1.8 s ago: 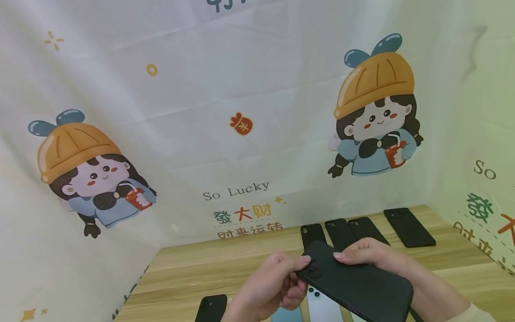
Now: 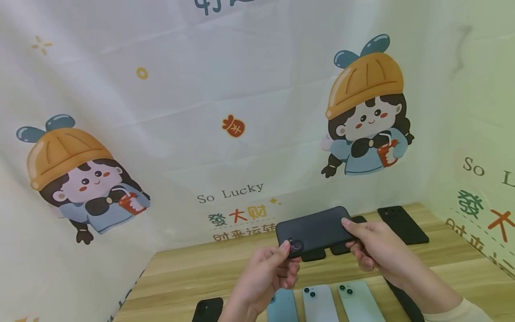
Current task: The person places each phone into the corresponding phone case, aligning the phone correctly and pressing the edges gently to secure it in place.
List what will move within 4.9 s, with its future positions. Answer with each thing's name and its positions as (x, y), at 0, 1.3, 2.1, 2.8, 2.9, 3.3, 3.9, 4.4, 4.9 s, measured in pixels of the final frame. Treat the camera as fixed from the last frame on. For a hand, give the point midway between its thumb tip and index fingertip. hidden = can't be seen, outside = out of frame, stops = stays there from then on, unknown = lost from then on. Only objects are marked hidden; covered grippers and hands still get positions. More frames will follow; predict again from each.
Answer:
purple phone in black case: (315, 232) (302, 291) (295, 277) (310, 229) (310, 228) (310, 229) (309, 234) (311, 237) (309, 254)
left hand: (285, 245) (290, 247) (278, 236) (275, 240) (274, 239) (274, 239) (275, 243) (277, 245) (296, 245)
right hand: (330, 229) (316, 256) (318, 248) (325, 227) (325, 227) (327, 228) (327, 232) (328, 235) (323, 249)

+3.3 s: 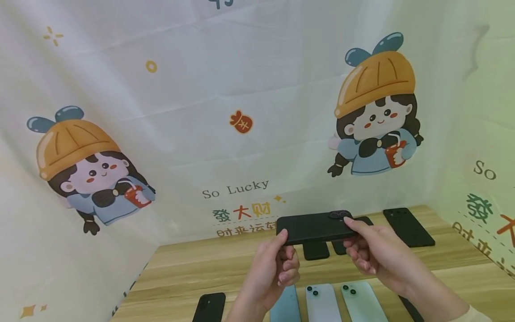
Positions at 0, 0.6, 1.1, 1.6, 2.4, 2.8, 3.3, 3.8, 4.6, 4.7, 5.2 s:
purple phone in black case: (316, 228) (315, 232) (317, 236) (314, 253) (316, 279) (286, 273) (260, 285) (256, 295) (248, 297) (247, 298) (242, 299)
left hand: (280, 236) (280, 240) (282, 243) (301, 244) (311, 271) (283, 256) (256, 279) (252, 298) (270, 291) (276, 292) (289, 293)
right hand: (334, 228) (333, 231) (334, 235) (328, 248) (324, 265) (321, 252) (323, 251) (322, 254) (322, 258) (321, 260) (317, 265)

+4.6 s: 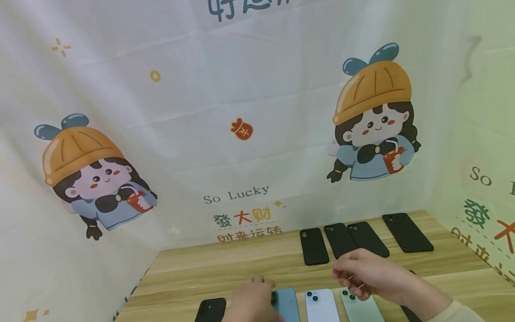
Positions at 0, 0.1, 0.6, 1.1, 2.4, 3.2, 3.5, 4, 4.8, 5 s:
blue phone: (287, 306) (287, 306) (291, 309) (284, 301) (323, 280) (338, 267) (336, 271) (332, 276) (338, 274) (338, 268)
black phone case: (314, 246) (314, 246) (314, 246) (314, 246) (314, 246) (309, 243) (306, 250) (297, 256) (292, 252) (297, 255)
left hand: (270, 296) (276, 297) (289, 298) (282, 282) (302, 253) (304, 252) (298, 262) (291, 261) (283, 244) (283, 240)
right hand: (321, 263) (320, 264) (317, 269) (306, 282) (313, 259) (328, 253) (326, 255) (322, 257) (323, 257) (323, 251)

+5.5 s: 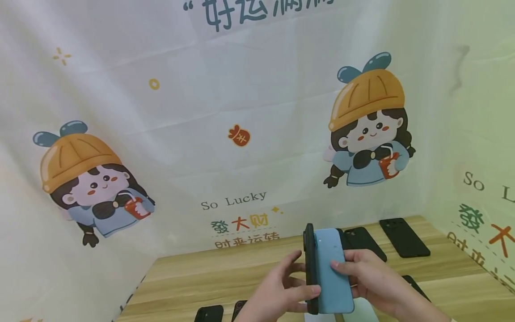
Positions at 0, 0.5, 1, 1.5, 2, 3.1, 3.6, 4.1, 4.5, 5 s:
blue phone: (332, 271) (337, 277) (321, 281) (321, 284) (319, 284) (325, 284) (342, 289) (333, 278) (310, 252) (312, 250)
black phone case: (311, 268) (320, 277) (321, 281) (321, 284) (319, 284) (325, 284) (342, 289) (333, 277) (310, 250) (312, 248)
left hand: (299, 257) (300, 259) (301, 267) (302, 274) (300, 273) (308, 270) (294, 259) (284, 264) (274, 253) (275, 253)
right hand: (317, 255) (314, 263) (306, 258) (305, 268) (318, 276) (320, 267) (319, 263) unknown

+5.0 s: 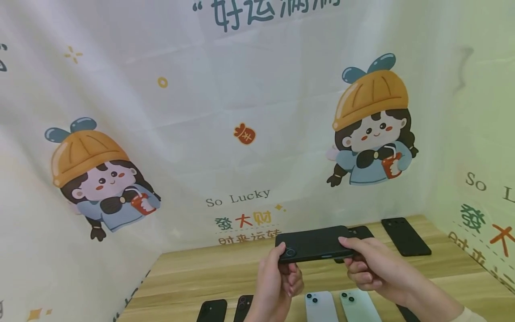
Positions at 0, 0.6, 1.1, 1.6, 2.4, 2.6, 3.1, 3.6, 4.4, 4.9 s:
blue phone: (315, 246) (313, 244) (313, 245) (315, 269) (328, 313) (325, 301) (311, 249) (316, 247) stops
black phone case: (315, 244) (313, 242) (313, 244) (315, 269) (328, 313) (325, 301) (311, 249) (316, 247) stops
left hand: (280, 249) (277, 248) (274, 250) (273, 257) (304, 284) (299, 264) (272, 247) (279, 250) stops
right hand: (331, 245) (328, 241) (327, 245) (321, 250) (312, 280) (314, 267) (323, 238) (326, 239) stops

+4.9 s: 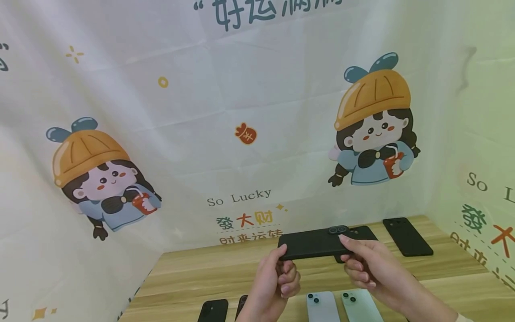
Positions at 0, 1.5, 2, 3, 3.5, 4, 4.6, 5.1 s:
blue phone: (315, 244) (320, 287) (297, 289) hidden hidden hidden hidden hidden
black phone case: (315, 244) (321, 287) (297, 289) (298, 301) (299, 306) (295, 311) stops
pale lavender-white phone: (323, 309) (323, 309) (323, 309) hidden (318, 309) (319, 307) (317, 305) (321, 281)
left hand: (279, 250) (319, 273) (293, 273) (289, 299) (285, 294) (289, 279) (302, 283) (298, 251)
right hand: (329, 241) (317, 270) (319, 284) unknown

